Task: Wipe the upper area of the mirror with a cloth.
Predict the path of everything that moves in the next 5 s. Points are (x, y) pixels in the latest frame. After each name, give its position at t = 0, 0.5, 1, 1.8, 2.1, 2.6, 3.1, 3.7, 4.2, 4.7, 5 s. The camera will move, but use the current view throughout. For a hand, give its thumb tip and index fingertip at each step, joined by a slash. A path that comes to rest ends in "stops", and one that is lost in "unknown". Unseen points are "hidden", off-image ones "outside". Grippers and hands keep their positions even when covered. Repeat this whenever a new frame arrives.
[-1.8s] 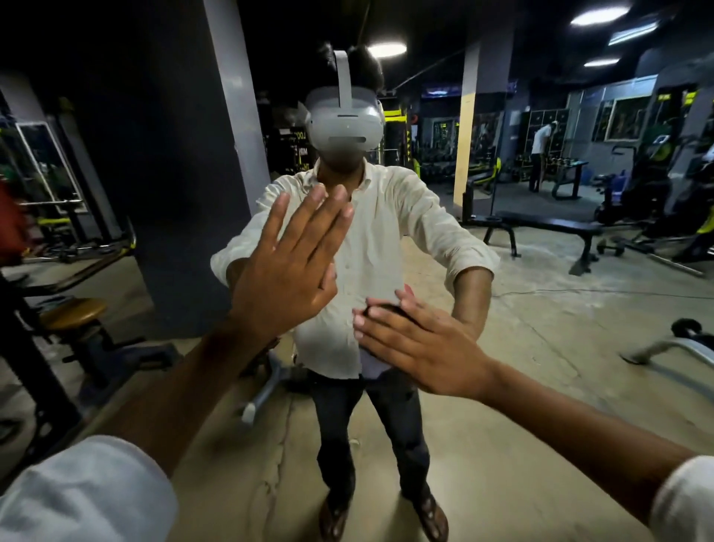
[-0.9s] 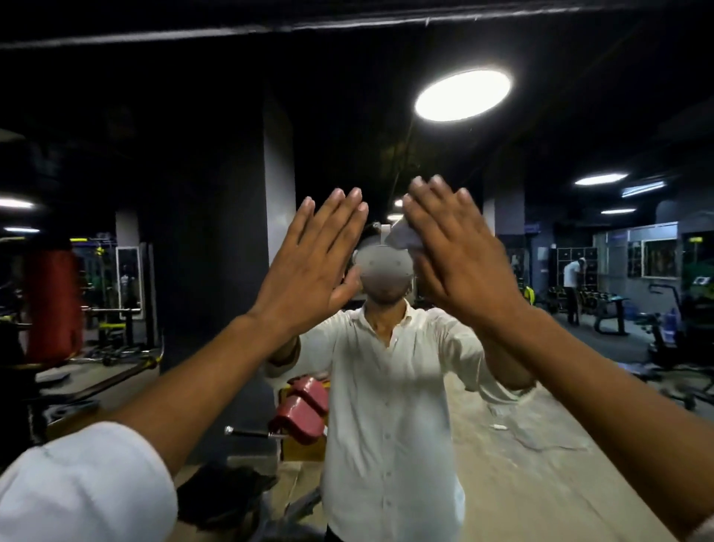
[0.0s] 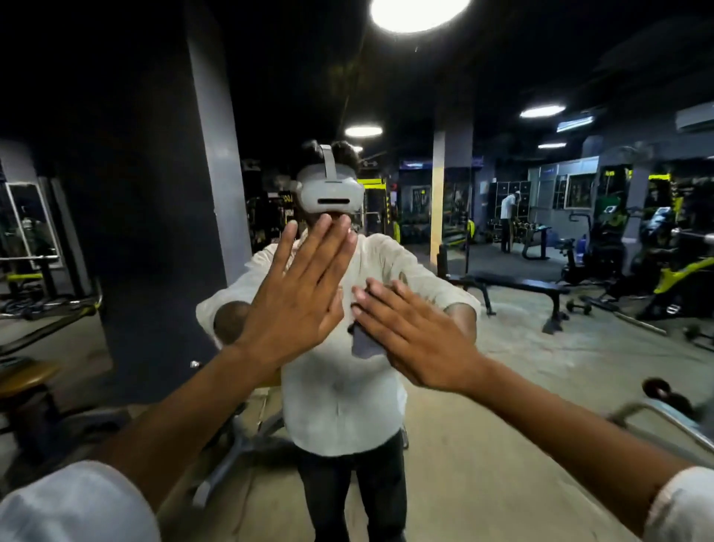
small grey cloth: (367, 341) (425, 341) (467, 184) (511, 120) (491, 283) (550, 297) (595, 100) (584, 62) (629, 102) (611, 273) (623, 310)
left hand: (336, 283)/(344, 228) (335, 298)/(353, 250) (389, 206)/(397, 139) (426, 179)/(439, 116) (426, 282)/(444, 230) (432, 271)/(444, 238) (510, 157)/(517, 78) (538, 105)/(553, 30) (552, 143)/(573, 78) (542, 243)/(563, 192) (538, 269)/(556, 220)
right hand: (383, 336)/(364, 296) (429, 347)/(436, 302) (467, 198)/(501, 153) (514, 137)/(545, 86) (493, 290)/(507, 245) (549, 304)/(574, 265) (595, 115)/(633, 68) (591, 78)/(614, 16) (629, 117)/(663, 68) (608, 284)/(635, 246) (620, 318)/(643, 282)

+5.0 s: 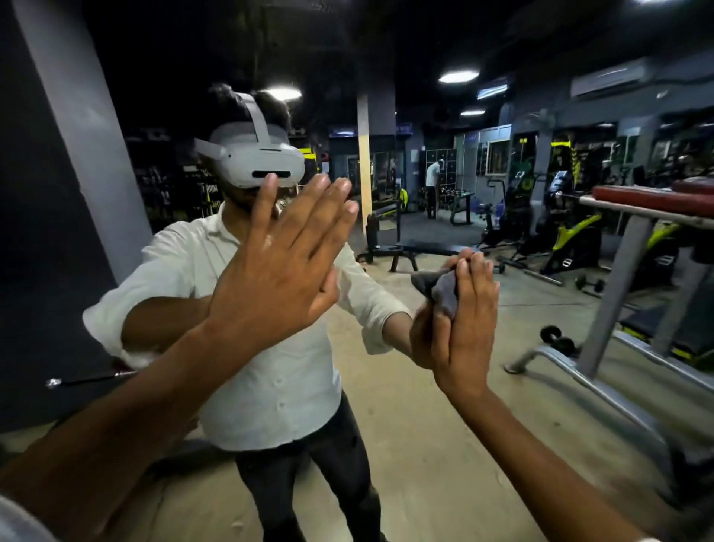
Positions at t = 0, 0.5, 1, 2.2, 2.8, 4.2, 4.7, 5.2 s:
small grey cloth: (445, 293) (486, 9) (476, 68) (485, 253) (546, 87) (568, 257) (585, 141) (628, 117)
left hand: (331, 257)/(343, 193) (388, 81)/outside (394, 129)/(402, 50) (428, 266)/(439, 229) (487, 156)/(505, 81) (510, 228)/(520, 189) (551, 169)/(558, 121) (566, 189)/(589, 133)
right hand: (441, 302)/(465, 260) (490, 32)/outside (482, 88)/(509, 20) (485, 260)/(505, 217) (555, 101)/(580, 43) (568, 261)/(586, 222) (586, 153)/(617, 102) (630, 130)/(663, 85)

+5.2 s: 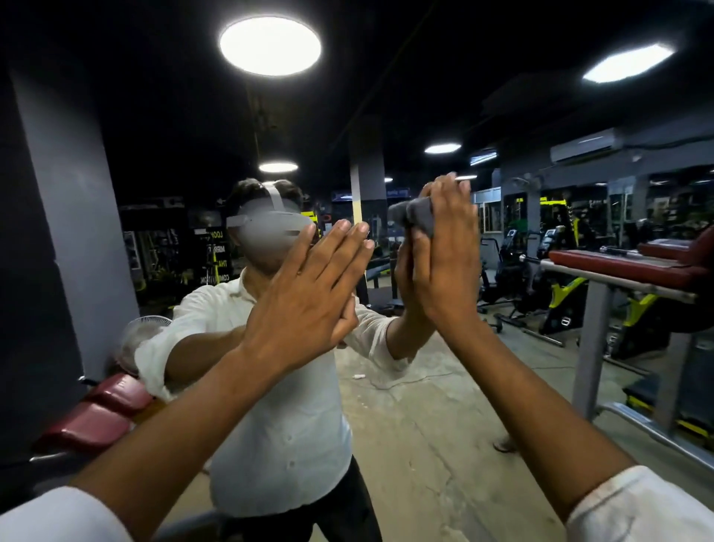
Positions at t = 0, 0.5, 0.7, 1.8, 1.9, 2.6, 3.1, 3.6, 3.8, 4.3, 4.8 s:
small grey cloth: (421, 215) (433, 392) (420, 473) (538, 184) (536, 189) (500, 347) (481, 431) (496, 266) (552, 178) (508, 176) (515, 166)
left hand: (352, 291)/(363, 234) (373, 380)/(397, 334) (375, 388)/(397, 342) (456, 238)/(469, 184) (468, 242)/(479, 186) (476, 294)/(486, 244) (464, 368)/(472, 321) (478, 276)/(480, 233) (493, 239)/(499, 184) (491, 241)/(490, 190) (486, 244)/(487, 191)
right hand: (424, 227)/(447, 184) (431, 398)/(445, 352) (433, 469)/(415, 433) (540, 198)/(565, 158) (538, 203)/(564, 163) (493, 358)/(516, 308) (480, 440)/(489, 390) (494, 270)/(504, 224) (558, 182)/(577, 143) (515, 187)/(532, 134) (521, 177)/(541, 131)

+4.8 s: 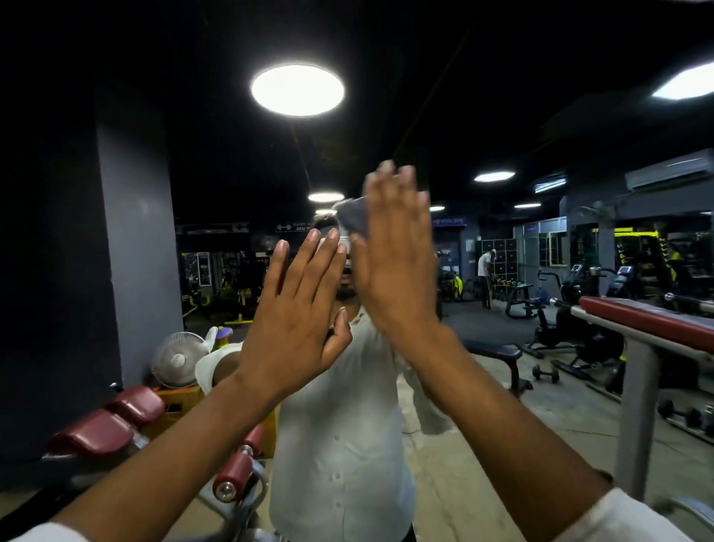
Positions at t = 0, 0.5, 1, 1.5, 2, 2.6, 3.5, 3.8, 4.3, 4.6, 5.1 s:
small grey cloth: (355, 216) (427, 300) (445, 414) outside (431, 336) (446, 285) (512, 442) outside (566, 300) (551, 262) (538, 282)
left hand: (339, 303)/(330, 242) (357, 366)/(362, 308) (367, 439)/(373, 385) (373, 470)/(373, 412) (410, 327)/(415, 267) (415, 310)/(421, 251) (475, 404)/(468, 350) (469, 436)/(469, 381) (466, 351)/(473, 296) (481, 299)/(491, 239) (524, 272)/(529, 213)
right hand: (362, 228)/(385, 174) (433, 316)/(461, 267) (438, 412)/(469, 370) outside/(439, 528) (443, 345)/(450, 289) (458, 292)/(465, 239) (530, 443)/(518, 396) outside/(524, 518) (567, 316)/(603, 264) (564, 276)/(578, 221) (546, 296)/(558, 241)

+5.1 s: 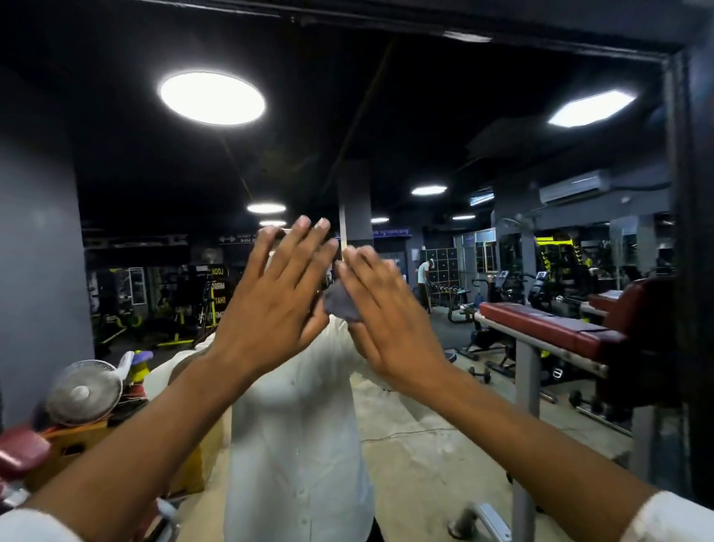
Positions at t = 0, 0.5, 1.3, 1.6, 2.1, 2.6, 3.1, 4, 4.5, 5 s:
small grey cloth: (341, 300) (409, 296) (410, 506) (412, 496) (453, 486) (500, 252) (506, 221) outside (512, 512) (512, 299)
left hand: (323, 290)/(323, 232) (368, 280)/(369, 227) (375, 416)/(391, 368) (378, 441)/(396, 396) (381, 444)/(398, 402) (426, 268)/(428, 216) (434, 279)/(439, 228) (437, 420)/(450, 372) (445, 422)/(457, 373) (495, 273)/(493, 225)
right hand: (354, 312)/(354, 259) (419, 306)/(423, 256) (423, 484)/(400, 453) (428, 477)/(412, 445) (465, 473)/(451, 439) (505, 266)/(522, 222) (516, 236)/(528, 193) (494, 539)/(466, 506) (527, 505)/(510, 470) (514, 308)/(533, 260)

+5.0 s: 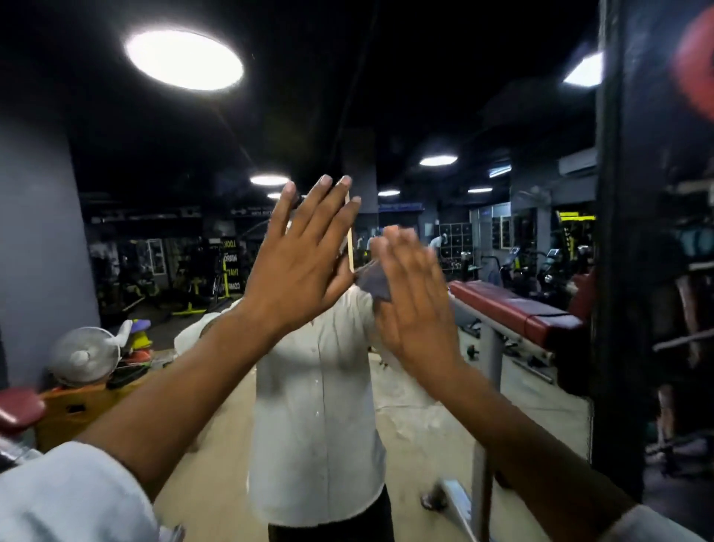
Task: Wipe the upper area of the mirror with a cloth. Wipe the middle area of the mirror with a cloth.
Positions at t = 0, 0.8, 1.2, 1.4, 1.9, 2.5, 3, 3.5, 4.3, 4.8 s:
small grey cloth: (376, 280) (411, 184) (425, 204) (430, 219) (508, 208) (404, 419) (442, 403) (553, 217) (489, 327) (545, 316)
left hand: (344, 251)/(344, 193) (376, 231)/(379, 168) (401, 237)/(404, 178) (401, 247)/(405, 186) (399, 260)/(407, 203) (386, 389)/(389, 342) (391, 352)/(398, 315) (437, 271)/(444, 218) (451, 301)/(460, 252) (454, 396)/(459, 347)
right hand: (385, 291)/(394, 236) (416, 199)/(443, 148) (429, 220)/(453, 168) (437, 236)/(453, 180) (509, 221)/(541, 181) (417, 422)/(409, 381) (449, 399)/(440, 362) (544, 223)/(586, 193) (494, 337)/(507, 296) (542, 329)/(571, 289)

